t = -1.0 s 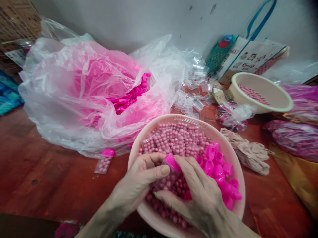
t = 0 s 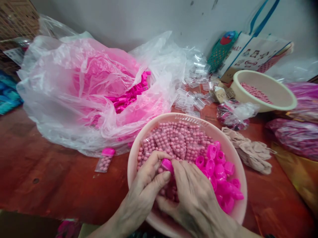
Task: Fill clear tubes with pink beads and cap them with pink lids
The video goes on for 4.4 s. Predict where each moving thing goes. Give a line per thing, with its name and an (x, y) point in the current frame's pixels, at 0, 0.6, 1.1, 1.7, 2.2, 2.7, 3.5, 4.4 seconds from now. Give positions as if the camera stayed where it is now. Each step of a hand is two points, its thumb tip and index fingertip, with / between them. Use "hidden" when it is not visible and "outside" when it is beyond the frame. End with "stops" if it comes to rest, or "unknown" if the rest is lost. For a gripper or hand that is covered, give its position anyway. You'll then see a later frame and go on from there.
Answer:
clear tube of pink beads: (163, 176) (168, 178) (163, 178) (160, 177) (99, 178) (112, 162) stops
pink lid: (167, 165) (173, 168) (165, 167) (163, 166) (97, 166) (115, 153) stops
clear tube of pink beads: hidden hidden hidden hidden hidden hidden (155, 162) (167, 176)
pink lid: hidden hidden hidden hidden hidden (192, 177) (211, 156) (179, 173)
left hand: (172, 170)/(172, 160) (173, 172)/(172, 152) (168, 174)/(168, 154) (167, 171)/(168, 154) (110, 168)/(100, 158) (116, 154)/(117, 145) (151, 164)/(152, 160) (172, 179)/(162, 145)
right hand: (162, 188)/(168, 172) (193, 167)/(195, 156) (161, 190)/(164, 170) (160, 186)/(161, 163) (190, 164)/(191, 142) (199, 183)/(186, 175) (212, 151)/(207, 157) (177, 178)/(175, 170)

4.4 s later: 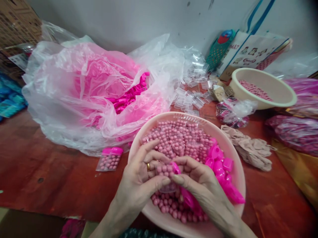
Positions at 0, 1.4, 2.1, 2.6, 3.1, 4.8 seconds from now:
clear tube of pink beads: (165, 172) (163, 173) (162, 173) (158, 172) (163, 171) (116, 165)
pink lid: (176, 169) (172, 167) (168, 165) (163, 164) (169, 161) (119, 154)
left hand: (170, 175)/(160, 143) (175, 180)/(176, 167) (169, 174)/(170, 157) (166, 170)/(166, 157) (168, 169)/(169, 149) (117, 164)/(115, 149)
right hand: (174, 174)/(173, 166) (183, 178)/(172, 166) (165, 186)/(169, 163) (157, 183)/(163, 163) (180, 161)/(178, 152) unknown

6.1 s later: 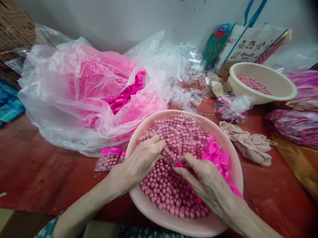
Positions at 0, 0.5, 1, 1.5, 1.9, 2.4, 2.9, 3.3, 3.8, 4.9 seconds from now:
clear tube of pink beads: (167, 155) (164, 158) (175, 161) (176, 164) (172, 167) (168, 166) (164, 165) (161, 164) (161, 164) (159, 161)
pink lid: (179, 165) (183, 159) (193, 153) (197, 148) (176, 160) (172, 160) (169, 158) (165, 157) (166, 154) (162, 152)
left hand: (158, 156)/(162, 156) (157, 160)/(154, 167) (167, 170)/(176, 163) (177, 172)/(179, 169) (175, 172)/(173, 173) (174, 170)/(174, 172) (170, 173)/(169, 173) (168, 170)/(166, 171) (168, 164)/(169, 148) (166, 163)/(169, 143)
right hand: (178, 167)/(182, 171) (182, 163)/(181, 166) (189, 155)/(192, 153) (194, 150)/(195, 149) (188, 152)/(195, 152) (184, 166)/(171, 158) (182, 164)/(169, 158) (176, 169)/(167, 155) (157, 174)/(166, 161) (177, 157)/(162, 151)

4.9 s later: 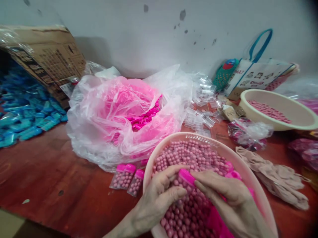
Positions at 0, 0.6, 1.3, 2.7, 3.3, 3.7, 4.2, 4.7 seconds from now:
clear tube of pink beads: (182, 185) (179, 190) (180, 185) (116, 176) (106, 183) stops
pink lid: (187, 177) (183, 180) (184, 174) (116, 168) (111, 172) stops
clear tube of pink beads: hidden hidden hidden hidden hidden (198, 179) (192, 185) (186, 193)
pink lid: hidden hidden hidden hidden hidden (234, 184) (202, 187) (192, 191)
left hand: (187, 189)/(189, 166) (183, 186)/(185, 173) (183, 181)/(183, 162) (132, 173)/(126, 161) (182, 170)/(192, 164) (192, 183)/(200, 184) (189, 190)/(205, 170) (184, 203)/(194, 181)
right hand: (200, 183)/(187, 176) (176, 206)/(183, 182) (178, 197)/(183, 182) unknown

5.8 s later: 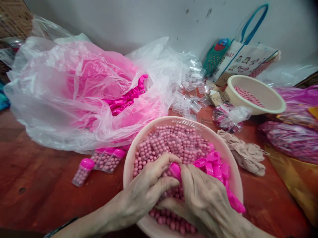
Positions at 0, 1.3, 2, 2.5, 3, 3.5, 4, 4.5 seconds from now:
pink lid: (87, 163) (87, 163) (87, 163) (87, 163) (84, 163) (81, 162) (77, 164) (77, 164)
clear tube of pink beads: (168, 176) (161, 171) (155, 170) (155, 170) (100, 176) (104, 165) stops
pink lid: (175, 171) (165, 162) (158, 158) (158, 158) (101, 163) (109, 154) stops
clear tube of pink beads: hidden hidden hidden hidden hidden (190, 160) (172, 169) (177, 177)
pink lid: hidden hidden hidden hidden hidden hidden (201, 167) (197, 161)
left hand: (176, 180)/(183, 167) (162, 168)/(168, 150) (162, 164)/(161, 162) (161, 164)/(162, 156) (104, 169)/(97, 155) (102, 162)/(99, 146) (176, 172)/(176, 170) (175, 180)/(181, 171)
right hand: (166, 190)/(179, 187) (156, 184)/(164, 166) (157, 178)/(160, 169) (147, 179)/(159, 168) (196, 155)/(195, 150) (194, 154)/(194, 162) (195, 183)/(202, 179) (194, 162)/(195, 170)

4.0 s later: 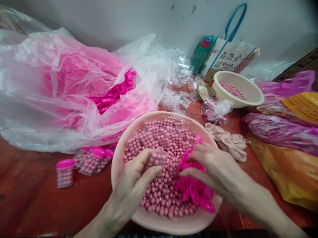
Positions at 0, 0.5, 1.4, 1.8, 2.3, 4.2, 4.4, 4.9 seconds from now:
clear tube of pink beads: (157, 159) (161, 166) (154, 169) (151, 166) (145, 165) (83, 163) stops
pink lid: (188, 157) (178, 150) (159, 161) (153, 158) (147, 155) hidden hidden (99, 152)
left hand: (162, 163)/(163, 161) (161, 170)/(168, 161) (158, 174)/(161, 161) (158, 170)/(161, 168) (155, 164)/(157, 166) (126, 147)/(129, 134) (132, 145)/(135, 133) (140, 159)/(148, 158)
right hand: (181, 172)/(188, 168) (178, 151)/(179, 158) (170, 170)/(156, 157) (158, 176)/(155, 150) unknown

